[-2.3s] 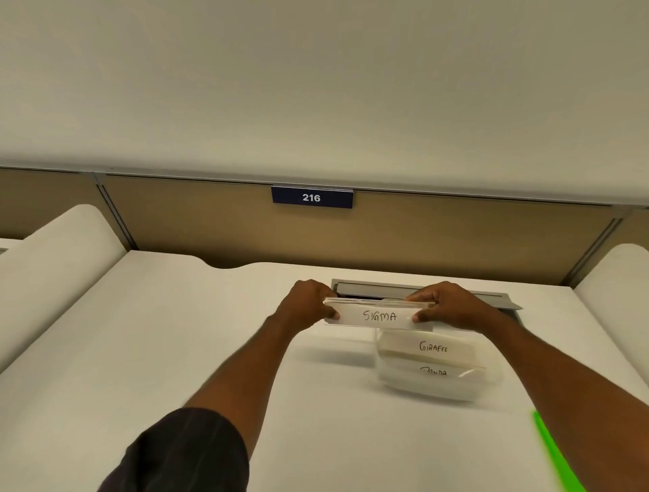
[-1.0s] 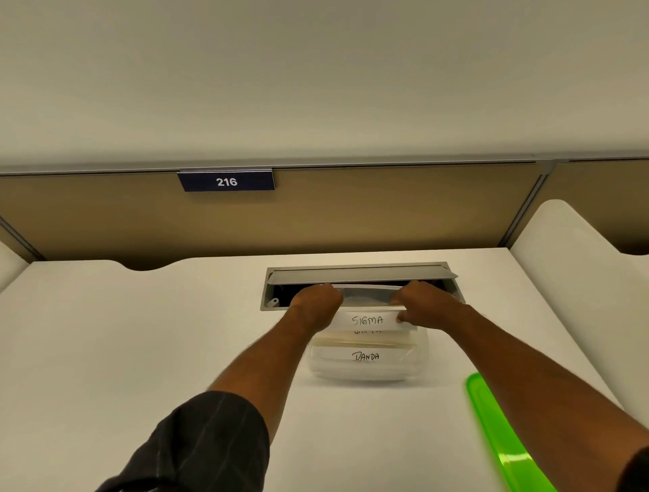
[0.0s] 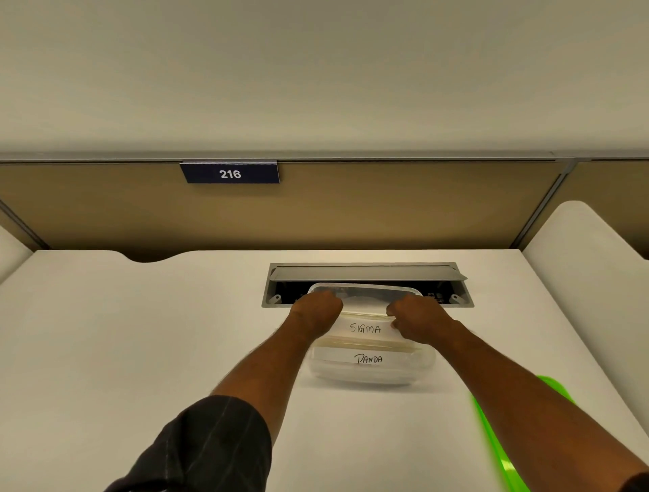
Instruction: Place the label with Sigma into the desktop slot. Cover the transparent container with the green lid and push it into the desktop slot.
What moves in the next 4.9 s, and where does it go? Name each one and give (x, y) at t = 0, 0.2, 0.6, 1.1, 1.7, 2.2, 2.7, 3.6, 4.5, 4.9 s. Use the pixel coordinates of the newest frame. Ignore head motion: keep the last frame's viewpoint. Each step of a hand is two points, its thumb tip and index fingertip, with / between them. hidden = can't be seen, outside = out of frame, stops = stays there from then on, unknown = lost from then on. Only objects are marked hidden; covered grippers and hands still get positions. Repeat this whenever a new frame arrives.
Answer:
white label marked SIGMA: (364, 328) (365, 328) (366, 328) (365, 329) (365, 329) (363, 327) (355, 350) (350, 450) stops
transparent plastic container: (370, 338) (370, 338) (370, 338) (368, 336) (367, 336) (365, 338) (357, 365) (352, 488) stops
green plastic lid: (527, 436) (527, 436) (527, 436) (527, 436) (527, 436) (527, 436) (527, 436) (527, 436) (527, 436) (533, 452)
left hand: (322, 312)/(328, 304) (323, 314)/(329, 305) (325, 316)/(331, 309) (312, 294)/(308, 300) (303, 304)/(304, 305) (302, 299)/(303, 298) (274, 333)/(281, 334) (258, 433)/(265, 445) (436, 374)/(416, 356) (523, 442)/(513, 436)
right hand: (392, 321)/(391, 311) (392, 321)/(391, 311) (393, 320)/(394, 312) (419, 300)/(430, 304) (424, 307)/(427, 311) (425, 313)/(426, 308) (426, 326)/(426, 328) (429, 419)/(429, 429) (535, 415)/(541, 423) (632, 476)/(641, 479)

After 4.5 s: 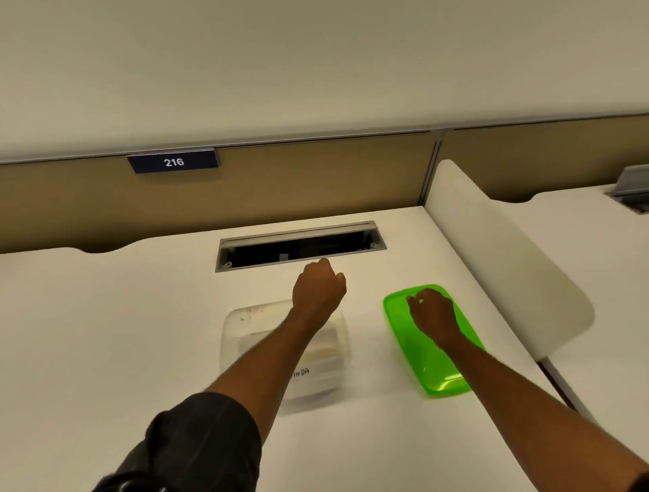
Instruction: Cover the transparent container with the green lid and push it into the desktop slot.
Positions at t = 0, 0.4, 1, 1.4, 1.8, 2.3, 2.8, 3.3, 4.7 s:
green plastic lid: (434, 340) (436, 344) (432, 337) (455, 264) (423, 267) (370, 277) (309, 319) (306, 334) (298, 343)
left hand: (337, 273)/(327, 268) (407, 317)/(402, 316) (409, 303)/(407, 310) (458, 258)/(466, 247) (453, 298)/(445, 278) (320, 236)/(315, 251) (240, 286)/(237, 308) (238, 304)/(222, 320) (230, 323)/(214, 327)
right hand: (412, 297)/(419, 304) (478, 327)/(486, 330) (477, 333)/(484, 345) (522, 252)/(473, 270) (483, 250)/(463, 241) (423, 242)/(411, 244) (352, 284)/(355, 304) (338, 296)/(343, 317) (334, 308)/(333, 321)

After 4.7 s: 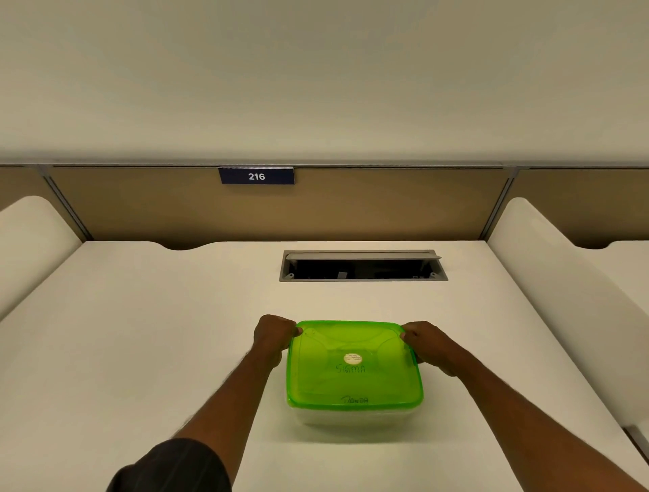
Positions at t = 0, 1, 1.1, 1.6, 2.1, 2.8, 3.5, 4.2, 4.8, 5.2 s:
white label marked SIGMA: (351, 367) (351, 367) (351, 367) (348, 361) (347, 361) (345, 349) stops
transparent plastic container: (354, 383) (353, 385) (352, 386) (351, 378) (350, 377) (346, 365) (346, 364) (344, 359) stops
green plastic lid: (354, 363) (351, 364) (351, 364) (350, 356) (348, 356) (345, 344) stops
left hand: (301, 333)/(289, 334) (293, 330)/(297, 356) (293, 329)/(294, 353) (296, 344)/(286, 364) (292, 350)/(295, 354) (289, 351)/(296, 333) (287, 345)/(293, 373) (290, 299)/(282, 325) (299, 298)/(292, 310) (296, 295)/(294, 312)
right hand: (404, 334)/(401, 347) (406, 333)/(394, 341) (406, 336)/(402, 351) (404, 332)/(415, 355) (394, 350)/(400, 330) (401, 339)/(391, 345) (398, 338)/(393, 344) (398, 337)/(392, 337) (396, 327)/(404, 338) (387, 298)/(392, 314)

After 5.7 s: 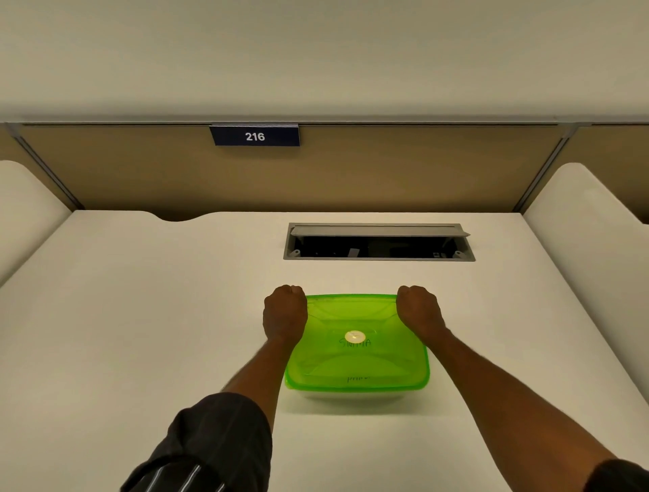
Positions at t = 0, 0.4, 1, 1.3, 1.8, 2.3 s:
white label marked SIGMA: (355, 344) (355, 344) (355, 344) (367, 314) (380, 276) (377, 278)
transparent plastic container: (356, 356) (356, 355) (358, 356) (371, 327) (383, 286) (380, 288)
green plastic lid: (355, 341) (355, 340) (356, 341) (370, 311) (382, 271) (379, 273)
left hand: (290, 289)/(296, 306) (294, 283)/(296, 305) (292, 305)/(292, 337) (305, 287)/(306, 301) (326, 261)/(329, 267) (325, 259)/(326, 268)
right hand: (408, 295)/(405, 302) (408, 296)/(405, 301) (402, 326)/(400, 334) (415, 293)/(417, 310) (431, 254)/(426, 270) (429, 256)/(424, 271)

